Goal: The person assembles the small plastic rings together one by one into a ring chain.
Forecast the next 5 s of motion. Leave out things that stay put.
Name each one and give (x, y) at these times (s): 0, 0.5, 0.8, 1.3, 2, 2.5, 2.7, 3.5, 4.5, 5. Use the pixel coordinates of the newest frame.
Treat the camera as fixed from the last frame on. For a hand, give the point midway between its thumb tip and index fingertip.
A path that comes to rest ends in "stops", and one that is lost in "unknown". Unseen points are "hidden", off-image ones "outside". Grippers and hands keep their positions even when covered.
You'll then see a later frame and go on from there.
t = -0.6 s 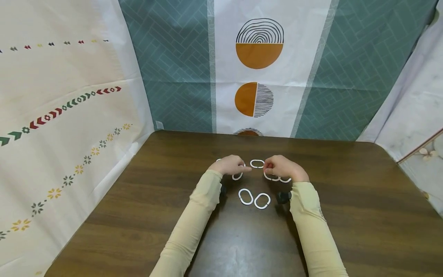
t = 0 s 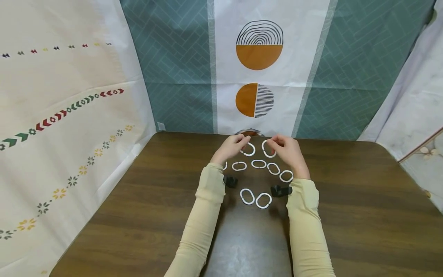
white plastic ring: (248, 149) (253, 144) (252, 137) (253, 138) (258, 140) (257, 142) (260, 145) (263, 157) (251, 158) (249, 160)
white plastic ring: (269, 148) (268, 151) (269, 147) (270, 143) (270, 144) (269, 145) (267, 145) (264, 144) (255, 149) (255, 151)
left hand: (245, 143) (249, 141) (246, 139) (247, 141) (252, 144) (252, 146) (253, 148) (248, 149) stops
right hand: (267, 144) (265, 145) (268, 143) (271, 140) (270, 141) (268, 142) (266, 142) (266, 143) (266, 155) (270, 165)

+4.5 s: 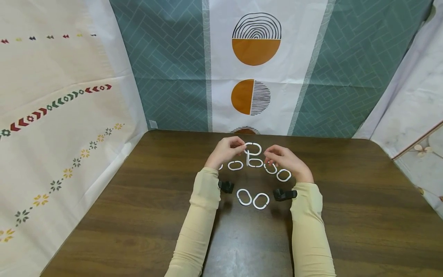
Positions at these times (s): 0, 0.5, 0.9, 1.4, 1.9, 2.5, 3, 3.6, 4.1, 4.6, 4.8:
white plastic ring: (248, 158) (246, 160) (248, 162) (248, 163) (248, 165) (257, 171) (257, 170) (257, 172) stops
white plastic ring: (253, 148) (252, 151) (253, 154) (254, 155) (254, 157) (255, 160) (255, 161) stops
white plastic ring: (270, 167) (270, 167) (271, 167) (269, 170) (268, 161) (270, 153) (264, 158) (263, 158) (262, 154) (260, 153) (258, 153)
left hand: (244, 148) (243, 150) (244, 152) (245, 153) (245, 154) (249, 157) (248, 158) (250, 159) (254, 160) (253, 158) (252, 156)
right hand: (264, 155) (267, 164) (265, 166) (266, 166) (268, 155) (269, 146) (263, 150) (262, 150) (261, 145) (259, 146) (259, 150)

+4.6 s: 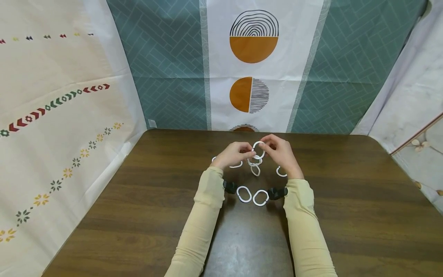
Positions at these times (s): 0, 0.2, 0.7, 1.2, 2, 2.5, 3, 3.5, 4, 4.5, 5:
white plastic ring: (255, 169) (254, 170) (248, 169) (244, 168) (244, 173) (246, 172) (249, 170) (250, 172) (255, 172) (252, 171) (248, 174)
white plastic ring: (253, 160) (254, 162) (249, 160) (245, 159) (244, 161) (246, 162) (248, 162) (252, 164) (257, 166) (254, 164) (252, 170)
white plastic ring: (259, 150) (257, 150) (253, 150) (249, 149) (248, 150) (250, 152) (251, 153) (256, 157) (257, 156) (254, 159) (253, 161)
white plastic ring: (255, 160) (255, 160) (255, 160) (255, 160) (257, 169) (262, 172) (267, 160) (271, 156) (264, 154) (262, 154) (257, 150)
left hand: (252, 155) (251, 154) (248, 148) (244, 147) (243, 148) (244, 150) (247, 152) (251, 155) (250, 155) (251, 154) (249, 150)
right hand: (258, 144) (258, 148) (255, 156) (250, 159) (251, 167) (255, 167) (264, 154) (269, 149) (262, 148) (260, 148) (259, 145)

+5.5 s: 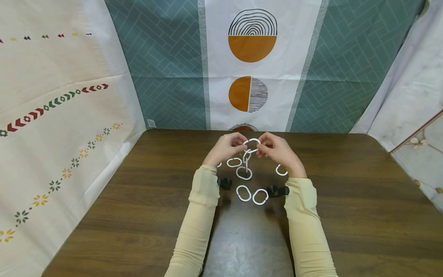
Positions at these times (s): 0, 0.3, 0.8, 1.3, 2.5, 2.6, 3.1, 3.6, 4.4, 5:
white plastic ring: (246, 156) (245, 156) (245, 157) (245, 159) (255, 161) (255, 161) (256, 162) (257, 164) (252, 163) (248, 161)
white plastic ring: (252, 145) (250, 146) (250, 150) (250, 152) (252, 153) (252, 153) (253, 153) (255, 155) (253, 155) (246, 153)
white plastic ring: (282, 169) (282, 169) (282, 169) (282, 170) (275, 152) (273, 151) (261, 153) (259, 153) (257, 143) (250, 144)
right hand: (256, 146) (257, 149) (277, 163) (279, 171) (276, 147) (274, 146) (262, 147) (261, 146) (260, 144) (252, 149)

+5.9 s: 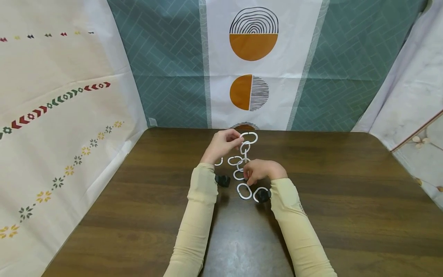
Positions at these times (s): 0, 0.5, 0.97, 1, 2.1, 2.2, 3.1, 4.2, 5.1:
white plastic ring: (246, 157) (246, 157) (245, 157) (245, 157) (251, 166) (252, 166) (251, 167) (246, 167) (246, 167)
white plastic ring: (245, 148) (245, 148) (245, 148) (245, 148) (249, 157) (251, 157) (248, 157) (243, 163) (244, 163)
white plastic ring: (249, 138) (249, 138) (249, 139) (249, 139) (249, 146) (250, 145) (252, 147) (248, 157) (245, 154)
white plastic ring: (244, 191) (246, 189) (247, 184) (247, 182) (251, 151) (253, 149) (256, 145) (254, 146) (251, 145)
left hand: (240, 140) (241, 140) (241, 141) (241, 141) (243, 146) (243, 147) (245, 148) (247, 151) (243, 144)
right hand: (246, 183) (246, 185) (247, 178) (247, 177) (251, 145) (254, 143) stops

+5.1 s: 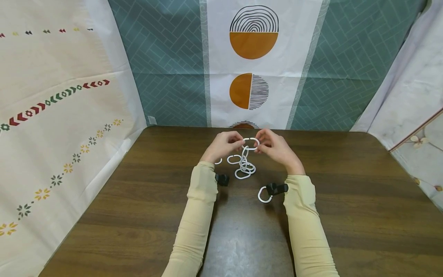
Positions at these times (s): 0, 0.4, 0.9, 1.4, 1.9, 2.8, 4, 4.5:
white plastic ring: (245, 152) (246, 153) (247, 153) (249, 153) (247, 155) (248, 157) (254, 161) (254, 168)
white plastic ring: (251, 144) (251, 144) (253, 144) (255, 145) (254, 146) (252, 149) (255, 153) (257, 162)
white plastic ring: (265, 194) (265, 194) (265, 194) (267, 195) (264, 180) (259, 150) (259, 153) (262, 152)
left hand: (243, 143) (243, 143) (246, 143) (246, 143) (246, 145) (245, 147) (250, 149) (247, 146)
right hand: (255, 142) (256, 145) (260, 183) (264, 198) (260, 177) (257, 142) stops

